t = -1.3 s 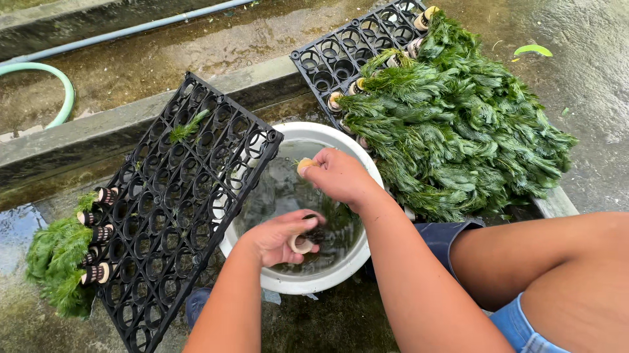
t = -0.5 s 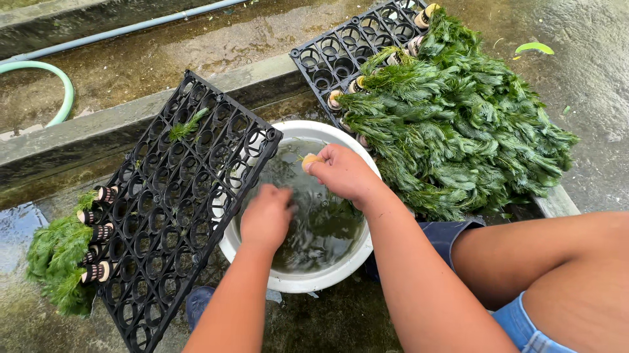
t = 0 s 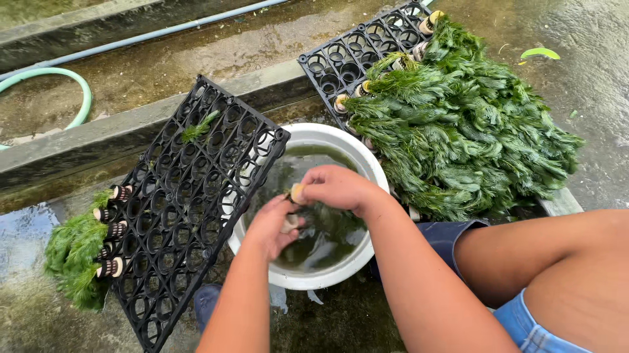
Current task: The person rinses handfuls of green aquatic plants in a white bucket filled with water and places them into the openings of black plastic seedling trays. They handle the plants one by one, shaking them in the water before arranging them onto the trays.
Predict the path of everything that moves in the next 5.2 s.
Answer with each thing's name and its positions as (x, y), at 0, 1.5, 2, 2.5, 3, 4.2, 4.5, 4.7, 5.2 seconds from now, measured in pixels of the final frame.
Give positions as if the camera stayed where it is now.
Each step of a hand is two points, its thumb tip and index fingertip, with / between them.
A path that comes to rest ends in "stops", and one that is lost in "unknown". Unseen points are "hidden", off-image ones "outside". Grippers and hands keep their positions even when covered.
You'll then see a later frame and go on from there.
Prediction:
green aquatic plant bunch with yellow foam wrap: (319, 216) (317, 231) (316, 244) (308, 248) (308, 253) (323, 229) (394, 143) (413, 97) (416, 57)
small black net pot with beige ring: (290, 224) (289, 241) (282, 240) (273, 241) (262, 243) (293, 212) (366, 125) (391, 73) (393, 33)
left hand: (295, 207)/(295, 199) (290, 218)/(292, 221) (282, 223)/(285, 223) (274, 222)/(278, 227) (239, 217)/(266, 220) (279, 192)/(298, 192) (350, 108)/(359, 123) (357, 94)/(355, 95) (380, 54)/(375, 41)
right hand: (301, 193)/(300, 193) (308, 213)/(311, 215) (296, 224)/(300, 219) (283, 224)/(281, 222) (276, 233)/(277, 232) (294, 213)/(302, 204) (364, 121)/(374, 112) (392, 71)/(408, 51) (396, 26)/(400, 17)

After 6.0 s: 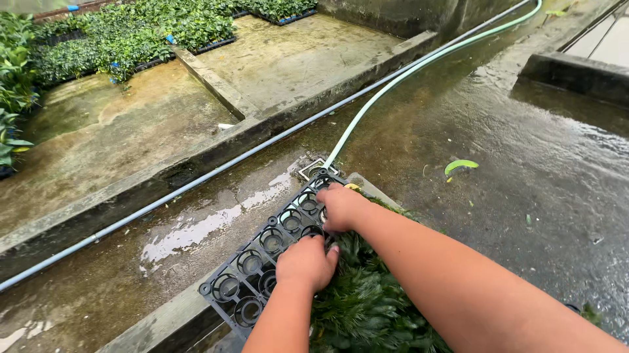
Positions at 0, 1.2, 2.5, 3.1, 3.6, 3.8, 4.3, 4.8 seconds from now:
green aquatic plant bunch with yellow foam wrap: (354, 240) (362, 219) stops
left hand: (337, 247)/(321, 250) outside outside outside outside outside outside outside
right hand: (327, 231)/(317, 199) outside outside outside outside outside outside outside

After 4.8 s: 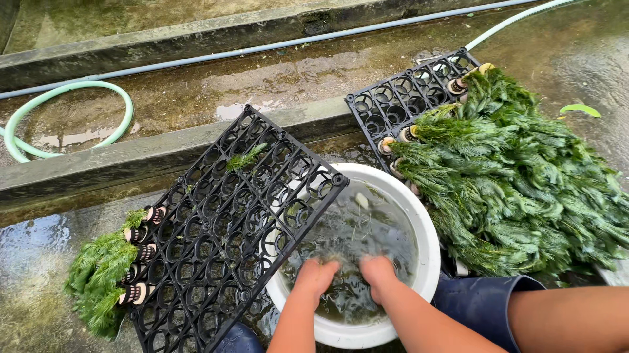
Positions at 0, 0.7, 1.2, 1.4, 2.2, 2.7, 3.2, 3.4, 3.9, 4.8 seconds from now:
whitish square foam loop: hidden (332, 262) (343, 267) (354, 247) hidden hidden hidden hidden hidden hidden
left hand: (337, 264)/(314, 258) (317, 247)/(327, 258) (330, 250)/(336, 265) (328, 250)/(341, 266) (316, 250)/(335, 257) (324, 248)/(309, 222) (332, 255)/(334, 263) (336, 285)/(334, 286) (337, 294)/(340, 293) (340, 277)/(327, 269)
right hand: (362, 255)/(359, 264) (348, 247)/(347, 276) (345, 268)/(345, 265) (361, 245)/(367, 254) (346, 272)/(350, 278) (351, 238)/(370, 223) (350, 258)/(351, 255) (351, 272)/(354, 265) (347, 279)/(354, 276) (361, 265)/(360, 265)

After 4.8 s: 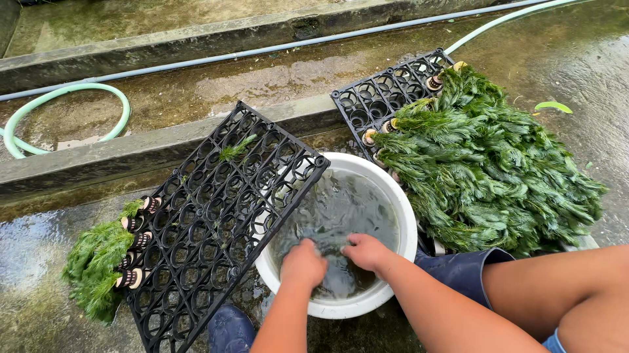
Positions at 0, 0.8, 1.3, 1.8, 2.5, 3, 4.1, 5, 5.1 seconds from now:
green aquatic plant bunch: (122, 218) (122, 218) (122, 218) (122, 218) (122, 218) (104, 235) (173, 250) (235, 271) (264, 285)
small black net pot with pinkish ring: (151, 203) (151, 203) (151, 203) (151, 203) (151, 203) (134, 195) (222, 198) (242, 205) (242, 205)
pale pinkish foam strip: hidden hidden hidden hidden hidden (122, 198) (206, 202) (287, 225) (307, 232)
left hand: (324, 259)/(312, 253) (320, 271)/(320, 254) (311, 240)/(314, 243) (156, 249)/(150, 250) (118, 212)/(127, 200) (119, 208)/(117, 197) (192, 215)/(191, 221) (272, 240)/(252, 246) (295, 254)/(297, 263)
right hand: (344, 249)/(344, 250) (336, 221)/(337, 226) (340, 230)/(337, 230) (170, 207)/(174, 208) (142, 216)/(144, 196) (127, 205)/(124, 188) (221, 208)/(215, 193) (287, 236)/(279, 229) (311, 241)/(299, 234)

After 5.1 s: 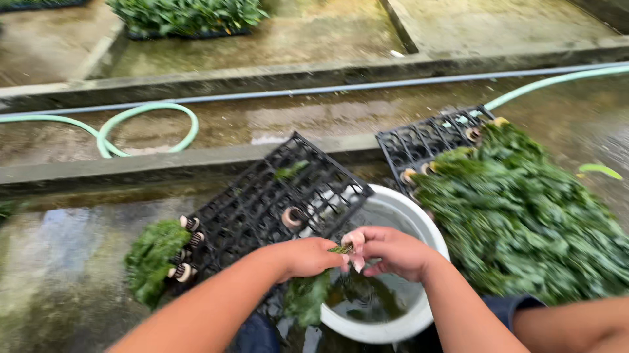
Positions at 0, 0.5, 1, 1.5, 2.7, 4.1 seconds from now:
green aquatic plant bunch: (310, 287) (366, 314) (360, 322) (362, 306) stops
pale pinkish foam strip: (355, 245) (372, 264) (374, 270) (374, 271) (375, 273) hidden
left hand: (343, 262)/(343, 272) (374, 283)/(376, 287) (380, 292)/(382, 298) (352, 273)/(357, 278) (357, 276)/(349, 265) (354, 272)/(340, 272)
right hand: (358, 253)/(347, 246) (380, 260)/(385, 267) (367, 268)/(368, 273) (369, 278)/(378, 284) (374, 300)/(371, 295) (363, 278)/(371, 285)

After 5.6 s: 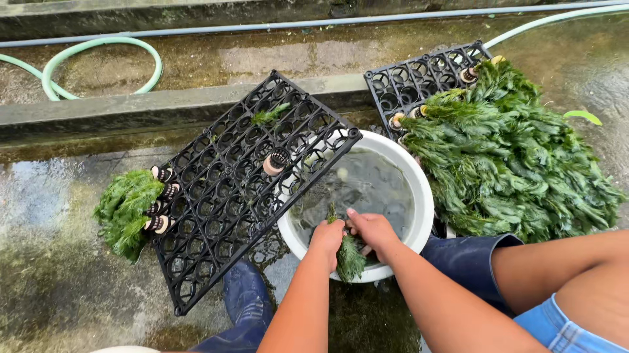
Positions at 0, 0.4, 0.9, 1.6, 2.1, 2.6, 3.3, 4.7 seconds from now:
pale pinkish foam strip: (356, 231) (358, 189) (337, 210) (341, 212) (338, 211) (339, 212) (342, 213) hidden
left hand: (340, 222)/(332, 224) (339, 223)/(329, 226) (346, 220)/(331, 224) (345, 219)/(343, 221) (347, 221)/(346, 226) (344, 224)/(345, 220) (345, 210)/(335, 219) (347, 220)/(333, 220)
right hand: (348, 214)/(349, 228) (357, 191)/(356, 188) (340, 222)/(340, 226) (345, 219)/(345, 229) (343, 227)/(340, 231) (347, 214)/(342, 224) (347, 227)/(343, 232) (350, 210)/(353, 223)

